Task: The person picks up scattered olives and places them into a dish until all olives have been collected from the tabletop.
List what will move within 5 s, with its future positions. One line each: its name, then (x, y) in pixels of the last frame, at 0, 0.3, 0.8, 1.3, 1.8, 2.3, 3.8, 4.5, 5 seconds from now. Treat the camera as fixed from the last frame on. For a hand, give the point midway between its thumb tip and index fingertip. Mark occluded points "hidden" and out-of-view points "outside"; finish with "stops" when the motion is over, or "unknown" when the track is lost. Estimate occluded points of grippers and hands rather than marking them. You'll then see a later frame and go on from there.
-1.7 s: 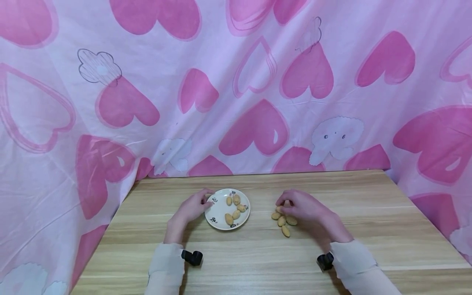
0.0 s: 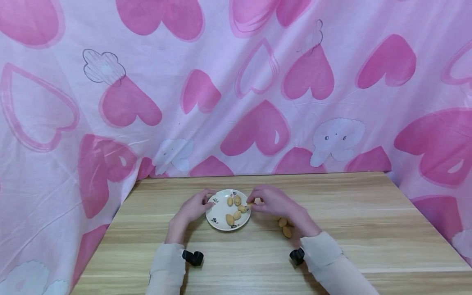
tan oval olive: (251, 205) (247, 204) (239, 205) (232, 208) stops
tan oval olive: (276, 217) (276, 217) (276, 217) (276, 217) (276, 217) (276, 217) (276, 217) (274, 217) (267, 214)
right hand: (250, 207) (245, 207) (237, 207) (230, 209) (229, 210) (238, 209) (272, 215) (274, 220) (267, 215)

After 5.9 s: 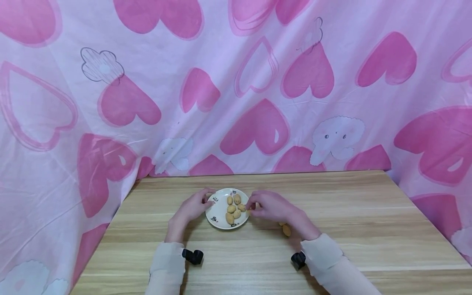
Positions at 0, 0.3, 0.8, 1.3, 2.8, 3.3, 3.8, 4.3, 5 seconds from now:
tan oval olive: (249, 211) (243, 211) (233, 212) (224, 212) (220, 214) stops
right hand: (249, 214) (244, 214) (234, 214) (224, 214) (230, 213) (240, 215) (253, 214) (268, 216) (279, 220)

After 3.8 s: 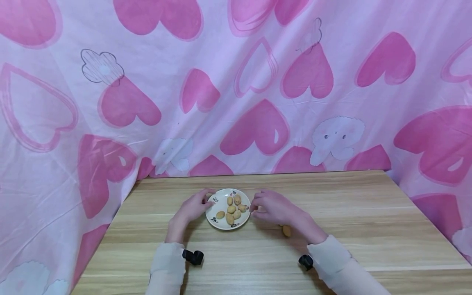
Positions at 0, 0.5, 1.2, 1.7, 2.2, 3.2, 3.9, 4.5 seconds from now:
tan oval olive: (282, 224) (282, 224) (282, 224) (282, 222) (280, 222) (265, 208) (244, 204) (231, 203)
right hand: (253, 215) (268, 216) (279, 220) (281, 225) (278, 223) (263, 213) (244, 208) (230, 207)

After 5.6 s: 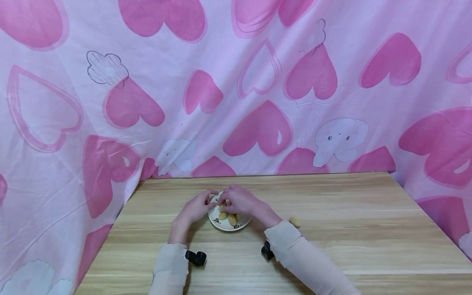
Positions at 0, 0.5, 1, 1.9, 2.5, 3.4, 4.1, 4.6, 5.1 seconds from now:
tan oval olive: (294, 222) (294, 222) (294, 222) (294, 222) (294, 222) (294, 222) (288, 219) (276, 214) (262, 214)
right hand: (220, 210) (224, 209) (235, 206) (257, 209) (273, 212) (291, 222) (289, 222) (277, 216) (262, 216)

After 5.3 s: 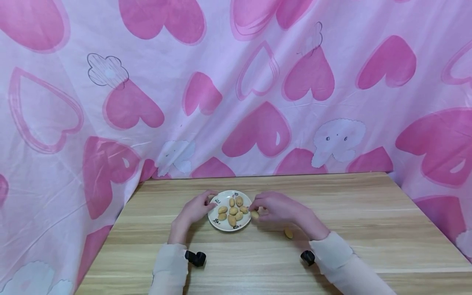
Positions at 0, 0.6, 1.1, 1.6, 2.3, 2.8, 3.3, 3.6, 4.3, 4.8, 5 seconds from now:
tan oval olive: (255, 215) (236, 217) (226, 218) (223, 220) stops
tan oval olive: (288, 233) (288, 233) (288, 233) (288, 233) (288, 233) (288, 233) (288, 233) (288, 233) (288, 233) (285, 229) (278, 225)
right hand: (254, 217) (236, 220) (225, 221) (224, 223) (236, 218) (247, 217) (258, 219) (268, 223) (284, 233) (284, 235) (278, 230)

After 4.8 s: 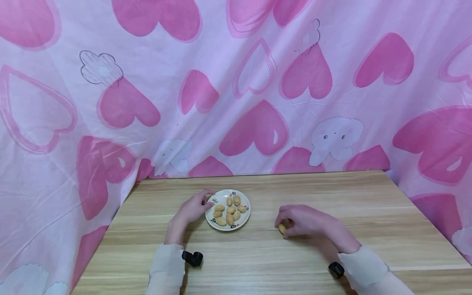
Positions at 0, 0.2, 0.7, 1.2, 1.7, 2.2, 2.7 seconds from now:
tan oval olive: (282, 229) (275, 224) (259, 214) (245, 208) (234, 202) (225, 200) (224, 201)
right hand: (282, 234) (275, 229) (258, 217) (244, 212) (232, 206) (224, 201) (222, 203)

